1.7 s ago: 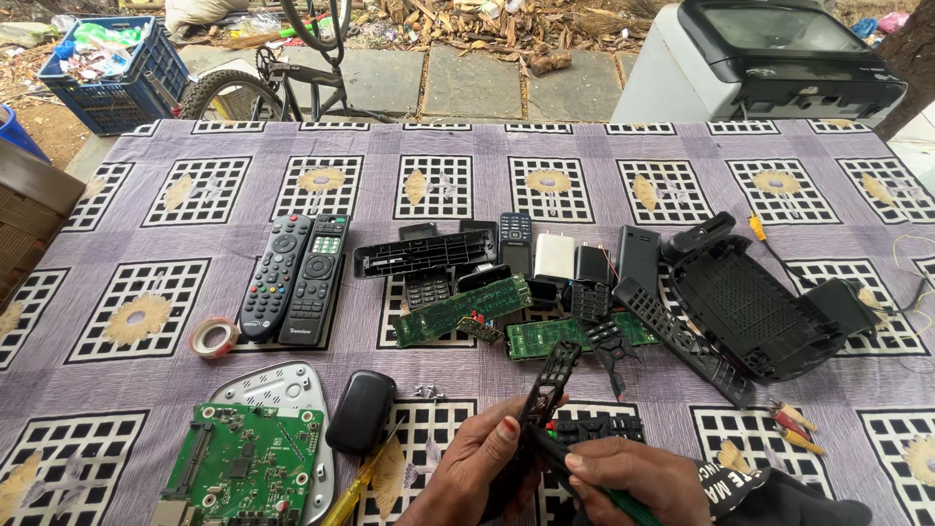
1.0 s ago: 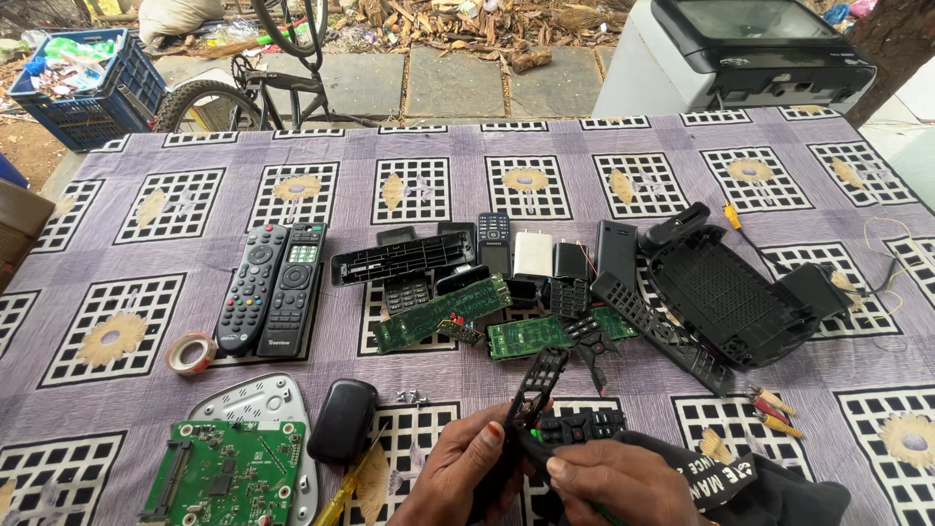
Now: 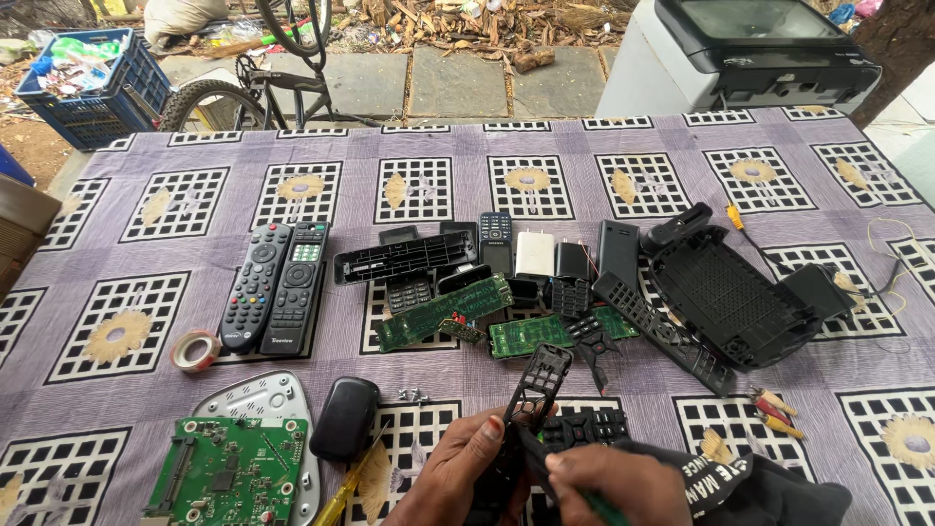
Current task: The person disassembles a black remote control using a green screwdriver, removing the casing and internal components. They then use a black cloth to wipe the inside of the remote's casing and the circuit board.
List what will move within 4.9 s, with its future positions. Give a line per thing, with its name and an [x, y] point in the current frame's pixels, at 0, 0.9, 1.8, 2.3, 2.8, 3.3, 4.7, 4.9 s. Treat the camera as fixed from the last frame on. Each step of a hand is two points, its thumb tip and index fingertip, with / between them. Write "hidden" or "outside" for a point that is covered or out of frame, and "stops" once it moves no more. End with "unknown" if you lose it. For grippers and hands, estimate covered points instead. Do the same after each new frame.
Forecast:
green screwdriver: [599, 506] [615, 496] [600, 512] [592, 522] [593, 517] hidden [662, 477] [670, 489]
left hand: [497, 418]/[541, 420] [494, 413]/[544, 412] [500, 424]/[548, 421] [512, 427]/[548, 423] [510, 426]/[544, 415] [514, 428]/[546, 418] [471, 400]/[543, 390] [466, 398]/[539, 396]
right hand: [560, 479]/[559, 460] [569, 475]/[564, 463] [548, 510]/[541, 487] [558, 497]/[555, 469] [558, 498]/[556, 488] [565, 522]/[552, 489] [616, 469]/[606, 460] [612, 472]/[601, 468]

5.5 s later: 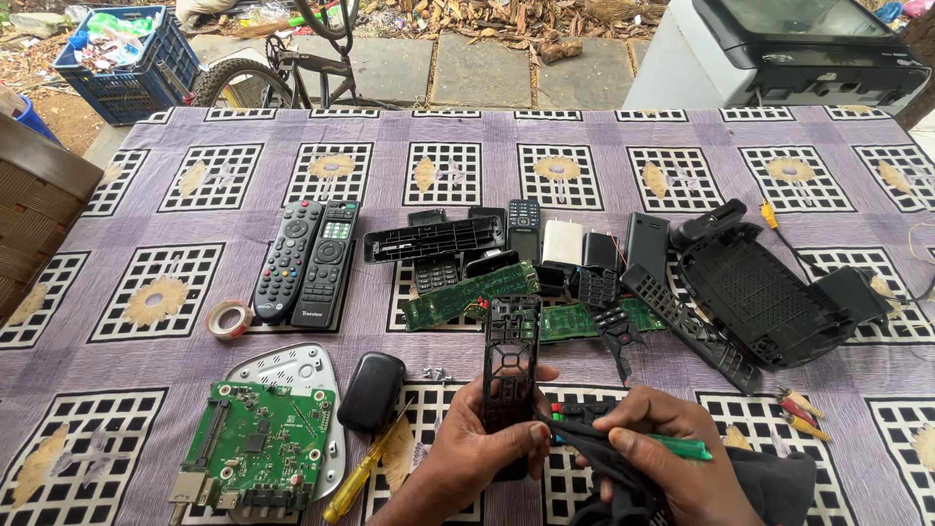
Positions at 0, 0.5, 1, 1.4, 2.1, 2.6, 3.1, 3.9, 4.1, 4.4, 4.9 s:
black remote front casing: [510, 386] [509, 386] [500, 381] [488, 377] [482, 377] [483, 378] [484, 381] [487, 382] [502, 392] [510, 399] [460, 367]
green screwdriver: [666, 443] [670, 443] [649, 447] [657, 451] [668, 444] [645, 431] [638, 442] [653, 434] [659, 434] [653, 440] [652, 441]
black cloth with white lettering: [631, 485] [623, 479] [618, 484] [605, 485] [611, 482] [615, 489] [611, 491] [618, 487] [617, 488] [602, 483] [572, 473]
left hand: [545, 425]/[551, 374] [541, 421]/[548, 371] [537, 423]/[537, 367] [524, 405]/[526, 359] [525, 413]/[525, 358] [521, 409]/[517, 357] [519, 413]/[523, 369] [527, 417]/[528, 371] [543, 427]/[543, 381] [549, 433]/[551, 390] [498, 389]/[496, 352]
right hand: [622, 431]/[609, 434] [621, 431]/[611, 428] [613, 445]/[605, 426] [619, 444]/[605, 433] [624, 405]/[586, 419] [599, 422]/[583, 411] [583, 455]/[595, 436] [604, 420]/[604, 439] [616, 425]/[603, 440] [613, 432]/[597, 422] [612, 433]/[591, 431]

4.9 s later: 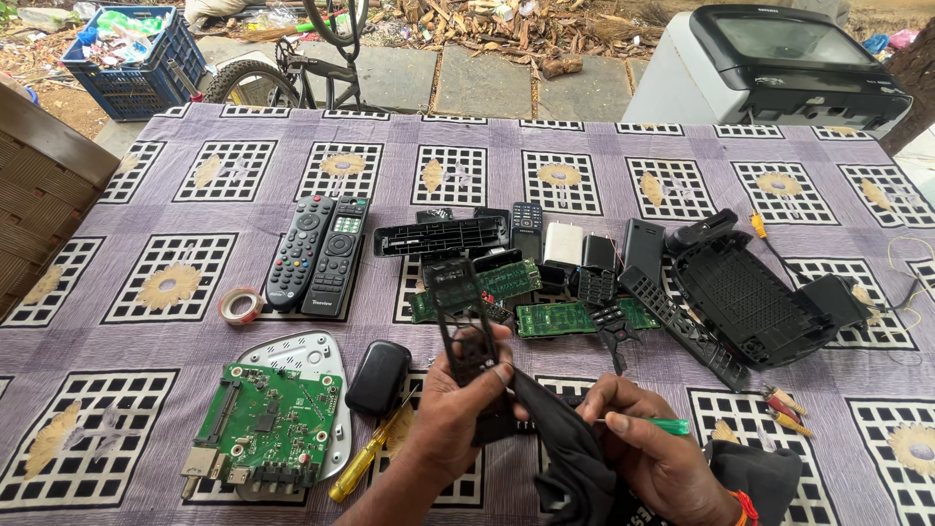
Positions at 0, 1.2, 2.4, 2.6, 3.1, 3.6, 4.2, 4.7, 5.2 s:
black remote front casing: [470, 351] [462, 346] [509, 380] [509, 379] [497, 373] [505, 379] [497, 375] [511, 378] [510, 378]
green screwdriver: [652, 425] [666, 446] [654, 436] [655, 439] [638, 452] [638, 444] [626, 429] [633, 431] [639, 443]
black cloth with white lettering: [576, 453] [587, 471] [588, 472] [588, 470] [578, 462] [572, 466] [572, 463] [588, 486] [586, 457]
left hand: [507, 371]/[505, 338] [493, 370]/[497, 329] [556, 420]/[548, 377] [556, 420]/[549, 380] [549, 412]/[541, 378] [552, 421]/[545, 389] [546, 409]/[541, 389] [550, 416]/[546, 395] [550, 418]/[547, 382]
right hand: [615, 417]/[593, 416] [626, 424]/[590, 443] [628, 424]/[600, 410] [623, 423]/[596, 407] [597, 425]/[586, 402] [583, 427]/[582, 415] [586, 445]/[573, 409] [572, 430]/[574, 419] [599, 453]/[579, 439]

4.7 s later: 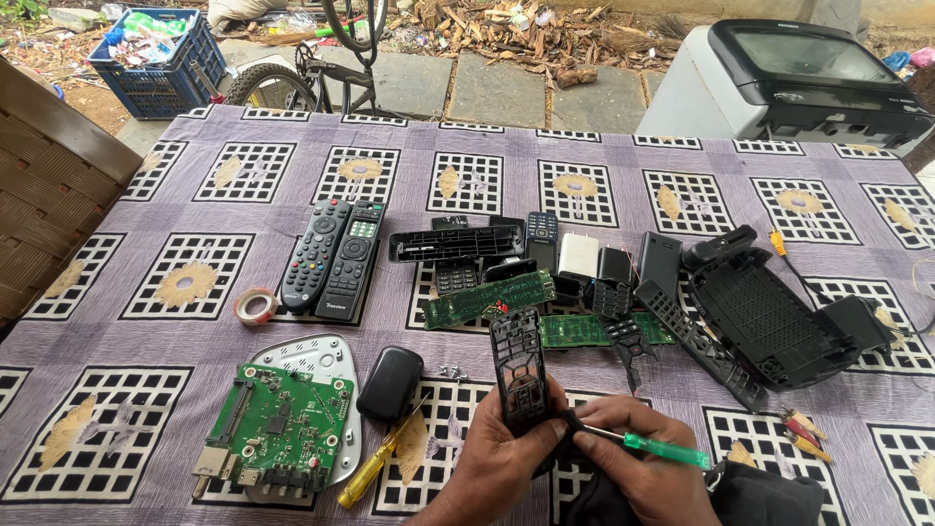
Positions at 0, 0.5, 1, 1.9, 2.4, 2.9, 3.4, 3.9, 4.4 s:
black remote front casing: [523, 387] [522, 387] [525, 405] [571, 420] [569, 416] [555, 418] [561, 417] [570, 402] [565, 399]
green screwdriver: [646, 446] [652, 458] [674, 478] [652, 502] [658, 489] [723, 461] [736, 450] [748, 440] [725, 447]
black cloth with white lettering: [599, 500] [597, 470] [603, 472] [602, 492] [605, 488] [652, 484] [683, 467] [670, 470] [654, 474]
left hand: [562, 427]/[558, 405] [562, 429]/[559, 393] [485, 357]/[570, 374] [554, 399]/[575, 434] [550, 398]/[572, 420] [525, 376]/[577, 383] [536, 458]/[574, 365] [562, 435]/[585, 399] [564, 453]/[576, 381]
right hand: [583, 442]/[585, 431] [611, 467]/[591, 451] [642, 465]/[612, 438] [615, 480]/[598, 465] [619, 480]/[600, 458] [674, 454]/[646, 440] [692, 414]/[669, 418] [693, 424]/[661, 423] [667, 435]/[639, 427]

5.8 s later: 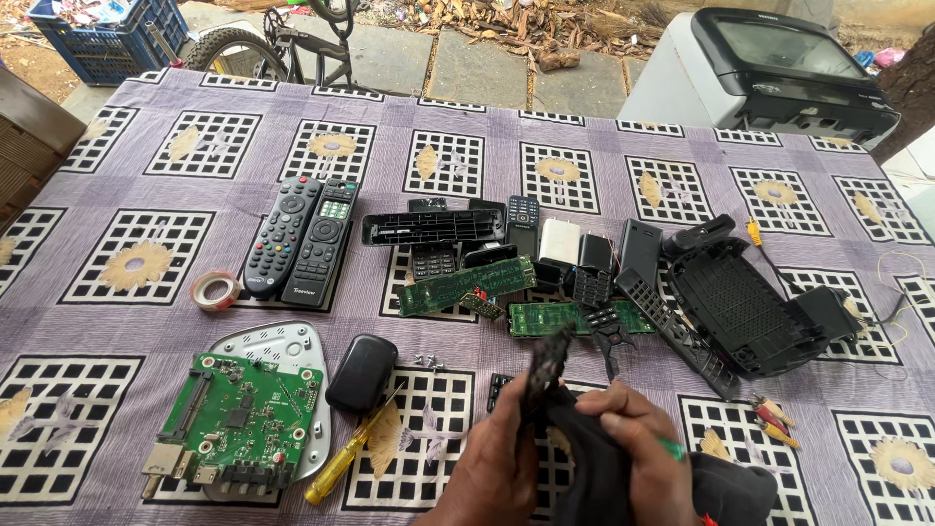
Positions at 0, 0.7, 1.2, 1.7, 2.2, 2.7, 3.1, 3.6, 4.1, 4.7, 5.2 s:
black remote front casing: [539, 392] [533, 371] [537, 372] [542, 376] [539, 372] [544, 374] [551, 370] [548, 378] stops
green screwdriver: [671, 449] [617, 488] [618, 487] [624, 489] [627, 492] [630, 488] [661, 460] [645, 475] [645, 470] [667, 469] [656, 467]
black cloth with white lettering: [596, 468] [567, 471] [565, 470] [568, 472] [568, 470] [571, 477] [598, 476] [586, 477] [584, 478] [600, 479] [595, 480]
left hand: [528, 438]/[531, 370] [539, 429]/[543, 369] [546, 433]/[552, 374] [547, 434]/[556, 372] [549, 434]/[554, 374] [540, 444]/[561, 377] [547, 432]/[566, 378] [543, 427]/[562, 376] [545, 429]/[569, 382] [548, 438]/[570, 387] [543, 437]/[565, 379]
right hand: [609, 425]/[588, 415] [585, 453]/[568, 436] [582, 450]/[567, 438] [584, 451]/[568, 439] [589, 452]/[573, 442] [587, 448]/[572, 438] [617, 447]/[595, 432] [607, 459]/[588, 441] [603, 455]/[585, 438] [623, 453]/[601, 436] [614, 458]/[592, 441]

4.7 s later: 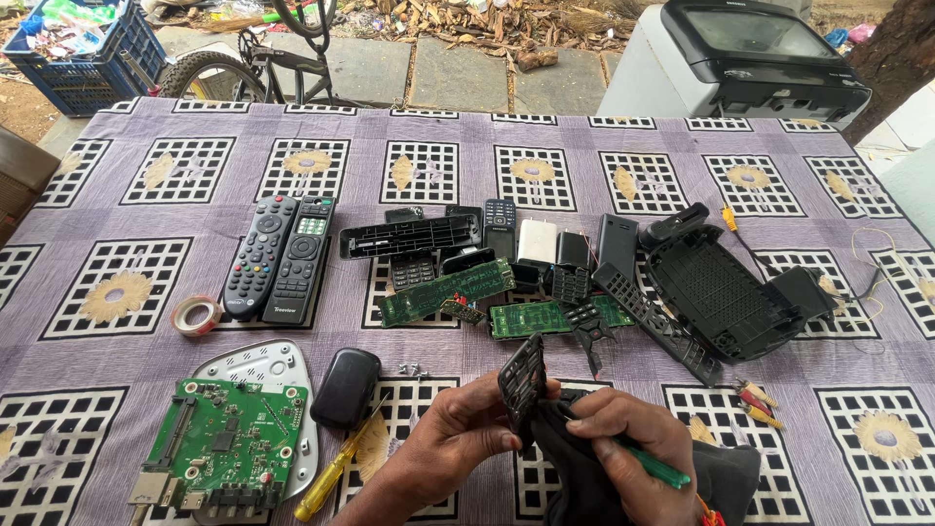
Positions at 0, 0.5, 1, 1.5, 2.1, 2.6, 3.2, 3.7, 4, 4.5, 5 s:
green screwdriver: [646, 462] [635, 460] [630, 465] [623, 467] [651, 447] [620, 485] [612, 484] [608, 489] [648, 460] [649, 481] [616, 510]
black cloth with white lettering: [581, 476] [576, 478] [570, 475] [560, 470] [587, 469] [556, 483] [551, 477] [548, 477] [575, 480] [567, 484] [555, 491]
left hand: [524, 440]/[545, 386] [518, 438]/[540, 379] [515, 435]/[540, 381] [510, 434]/[533, 376] [506, 433]/[524, 363] [509, 436]/[529, 373] [517, 439]/[539, 385] [516, 443]/[540, 387] stops
right hand: [603, 448]/[580, 433] [594, 455]/[571, 438] [588, 453]/[567, 439] [581, 453]/[562, 442] [608, 446]/[583, 431] [578, 468]/[559, 452] [573, 460]/[560, 454] [573, 464]/[560, 455] [599, 453]/[577, 445] [600, 470]/[573, 457] [566, 502]/[554, 469]

